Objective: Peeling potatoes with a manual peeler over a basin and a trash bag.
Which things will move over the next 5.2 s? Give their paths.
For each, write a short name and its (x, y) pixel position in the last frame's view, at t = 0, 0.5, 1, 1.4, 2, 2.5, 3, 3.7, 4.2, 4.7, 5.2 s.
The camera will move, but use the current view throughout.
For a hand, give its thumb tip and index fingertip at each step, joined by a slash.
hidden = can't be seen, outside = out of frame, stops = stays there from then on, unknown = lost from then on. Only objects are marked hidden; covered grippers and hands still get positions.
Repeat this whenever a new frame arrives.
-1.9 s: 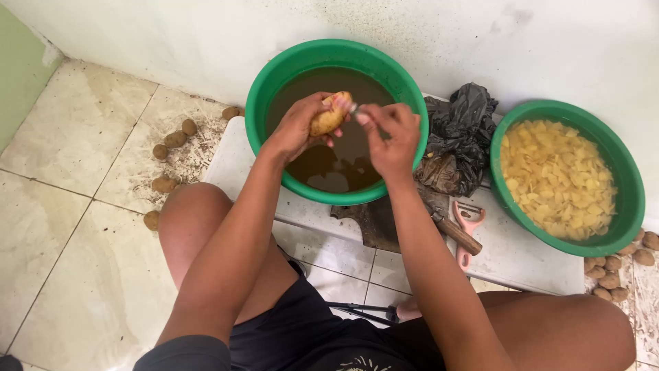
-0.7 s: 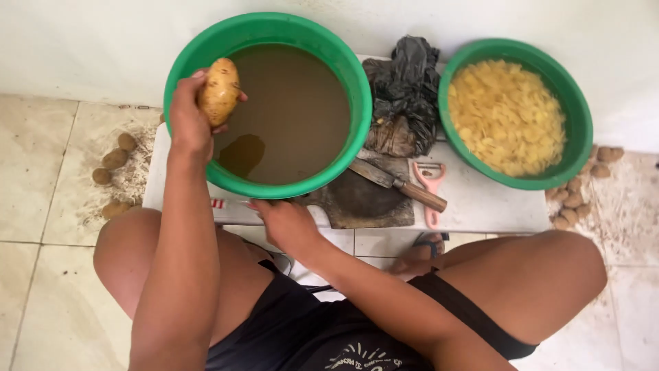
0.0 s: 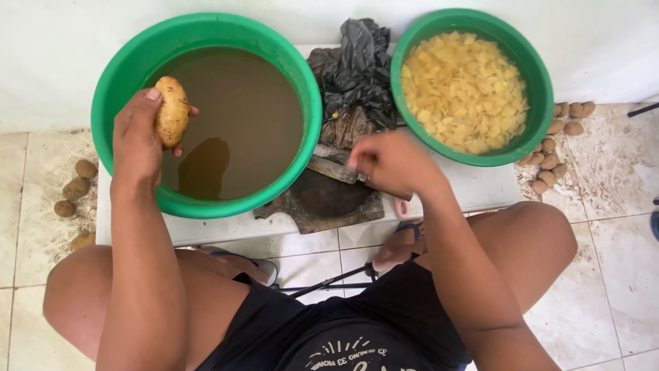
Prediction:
yellow-brown potato: (171, 111) (168, 115) (169, 115) (172, 114) (173, 116) (227, 130) (305, 168) (326, 235) (350, 231) (341, 226) (348, 73)
black plastic bag of peels: (359, 77) (352, 75) (349, 73) (345, 73) (341, 87) (349, 121) (351, 126) (358, 148) (355, 149) (362, 114) (367, 117)
left hand: (156, 91)/(177, 96) (150, 97)/(166, 93) (154, 95)/(167, 91) (165, 96)/(173, 86) (164, 99)/(173, 90) (225, 115)/(232, 98) (333, 176)/(321, 151) (330, 261)/(334, 236) (344, 251)/(352, 228) (368, 245)/(392, 171) (369, 95)/(361, 13)
right hand: (360, 161)/(350, 169) (329, 117)/(333, 107) (343, 118)/(342, 106) (344, 139)/(335, 135) (338, 103)/(341, 85) (324, 214)/(302, 200) (365, 159)/(362, 138) (388, 144)/(385, 130) (381, 135)/(370, 124) (406, 51)/(403, 42) (425, 115)/(403, 112)

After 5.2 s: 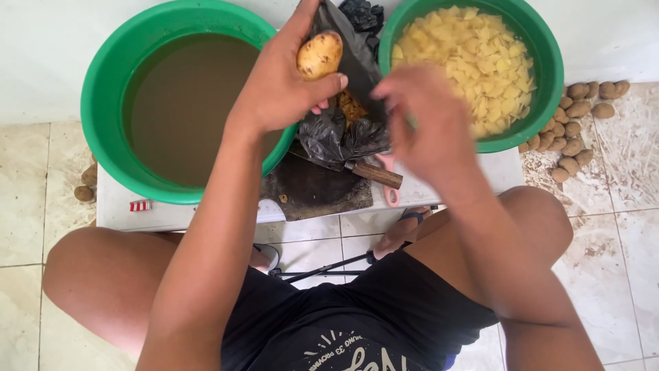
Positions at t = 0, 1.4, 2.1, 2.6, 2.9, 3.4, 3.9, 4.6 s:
yellow-brown potato: (319, 56) (329, 161) (334, 183) (327, 186) (325, 186) (414, 229) (410, 231) (343, 124)
black plastic bag of peels: (345, 103) (342, 118) (339, 129) (341, 128) (342, 129) (337, 138) stops
wooden-handled knife: (355, 167) (355, 167) (355, 167) (380, 212) (441, 217) (465, 178) (457, 165) (439, 191)
pink Y-shaped peeler: (389, 170) (389, 170) (407, 169) (409, 167) (409, 167) (409, 167) (409, 167) (400, 177)
left hand: (343, 79)/outside (346, 170)/(341, 140) (346, 197)/(346, 156) (340, 201)/(340, 163) (335, 198)/(336, 164) (411, 244)/(427, 210) (409, 249)/(416, 208) (361, 140)/(339, 96)
right hand: (405, 100)/(378, 98) (414, 179)/(401, 167) (405, 172)/(416, 157) (394, 195)/(399, 181) (483, 220)/(507, 231) (488, 197)/(505, 188) (463, 175)/(476, 168) (402, 201)/(423, 190)

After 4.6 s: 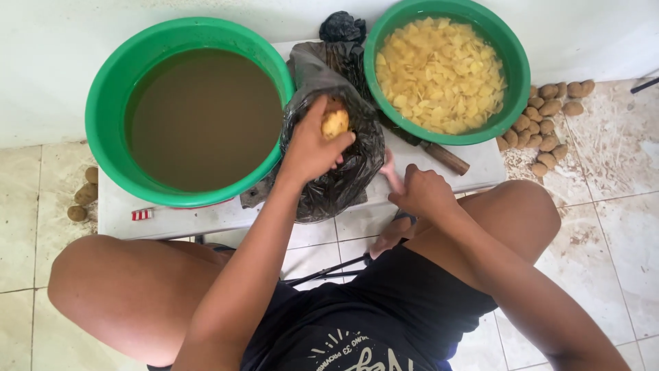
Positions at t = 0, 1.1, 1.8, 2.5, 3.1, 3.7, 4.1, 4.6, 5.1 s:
yellow-brown potato: (335, 124) (304, 88) (343, 193) (306, 194) (328, 165) (319, 137) (324, 144) (324, 138) (323, 137)
black plastic bag of peels: (332, 139) (334, 112) (328, 127) (333, 134) (333, 127) (335, 119) stops
pink Y-shaped peeler: (389, 168) (395, 115) (414, 125) (374, 86) (408, 92) (338, 150) (341, 134) (330, 128) (328, 125)
left hand: (351, 137)/(329, 99) (322, 95)/(300, 58) (350, 209)/(343, 184) (313, 214)/(300, 185) (340, 179)/(342, 151) (301, 130)/(309, 108) (308, 131)/(322, 121) (310, 122)/(326, 120) (307, 125)/(324, 120)
right hand: (392, 197)/(411, 186) (387, 136)/(389, 104) (406, 146)/(404, 117) (381, 113)/(371, 72) (394, 121)/(382, 104) (348, 173)/(353, 146) (339, 146)/(344, 125) (335, 146)/(339, 131) (335, 145)/(338, 131)

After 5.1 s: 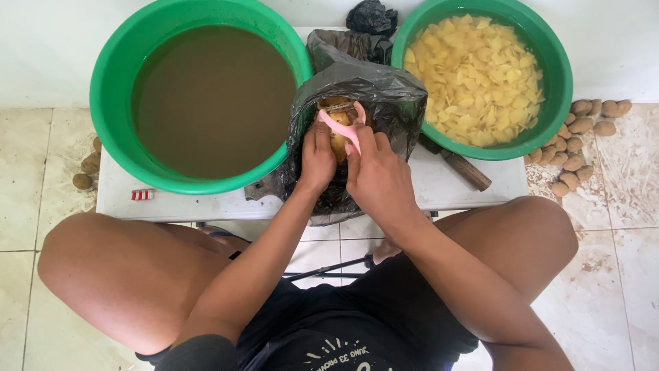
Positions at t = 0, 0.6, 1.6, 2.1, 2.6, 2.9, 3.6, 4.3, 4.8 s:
yellow-brown potato: (339, 134) (337, 130) (337, 128) (335, 126) (333, 125) (328, 120) (326, 117) (332, 111) (329, 108)
pink Y-shaped peeler: (348, 129) (344, 128) (341, 132) (341, 135) (341, 138) (342, 142) (345, 143) (356, 142) (360, 142)
left hand: (323, 119)/(342, 115) (325, 119)/(344, 112) (318, 115)/(340, 111) (316, 115)/(339, 112) (313, 112)/(334, 110) (311, 108)/(333, 108) (304, 103)/(328, 105) (307, 98)/(330, 96) (303, 97)/(328, 97)
right hand: (351, 146)/(356, 131) (347, 148)/(351, 127) (345, 154)/(350, 135) (345, 156)/(350, 139) (344, 161)/(349, 141) (346, 164)/(351, 146) (347, 165)/(352, 147) (357, 165)/(363, 145) (362, 162)/(366, 145)

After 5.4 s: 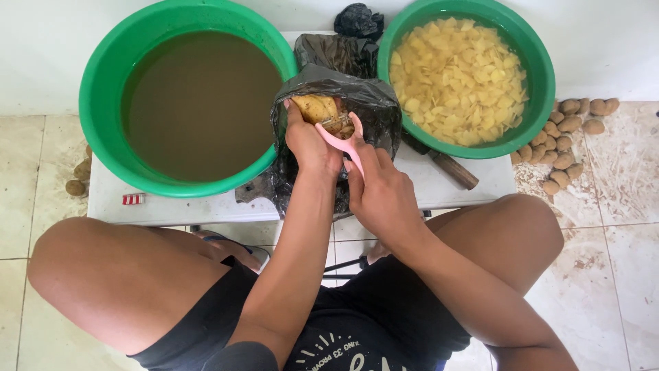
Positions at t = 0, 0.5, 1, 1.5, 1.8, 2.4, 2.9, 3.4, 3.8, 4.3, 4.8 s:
yellow-brown potato: (316, 109) (321, 113) (305, 121) (298, 133) (263, 117) (310, 132) (314, 140) (326, 144) (326, 146) (323, 149) (326, 144)
black plastic bag of peels: (337, 124) (337, 124) (337, 124) (323, 137) (310, 131) (311, 121) stops
pink Y-shaped peeler: (346, 143) (356, 152) (360, 137) (365, 101) (372, 88) (375, 128) (363, 152) (349, 133) (356, 141) (338, 141) (339, 132)
left hand: (288, 103)/(315, 101) (293, 94)/(306, 94) (289, 95)/(316, 104) (290, 106)/(313, 113) (241, 83)/(272, 95) (297, 110)/(313, 101) (300, 113)/(319, 112) (314, 122)/(324, 111) (314, 123)/(334, 119) (302, 127)/(324, 143) (308, 121)/(331, 136)
right hand: (349, 164)/(352, 145) (356, 168)/(360, 152) (368, 154)/(366, 131) (364, 116)/(365, 82) (365, 97)/(390, 41) (384, 143)/(386, 120) (379, 169)/(375, 147) (353, 149)/(354, 129) (366, 160)/(364, 141) (341, 156)/(341, 139) (341, 149)/(343, 130)

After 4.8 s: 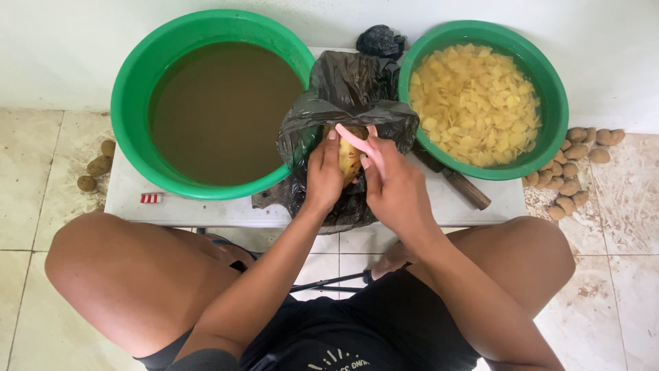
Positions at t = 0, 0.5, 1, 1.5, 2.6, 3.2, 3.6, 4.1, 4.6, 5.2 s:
yellow-brown potato: (347, 156) (350, 159) (349, 156) (345, 149) (350, 137) (349, 139) (347, 137) (344, 134) (344, 139) (353, 141)
pink Y-shaped peeler: (364, 145) (367, 152) (362, 154) (357, 160) (367, 155) (373, 155) (367, 157) (366, 160) (373, 165) (391, 168)
left hand: (333, 132)/(352, 148) (333, 135)/(348, 139) (328, 136)/(343, 133) (328, 131)/(347, 130) (324, 123)/(343, 125) (324, 125)/(353, 121) (325, 123)/(347, 129) (323, 125)/(343, 127) (320, 129)/(342, 129) (329, 130)/(344, 134)
right hand: (365, 161)/(368, 143) (368, 167)/(368, 151) (365, 172)/(366, 151) (360, 180)/(362, 159) (368, 178)/(373, 153) (377, 175)/(379, 153) (371, 176)/(372, 155) (369, 181)/(371, 158) (377, 185)/(378, 166) (395, 183)/(394, 171)

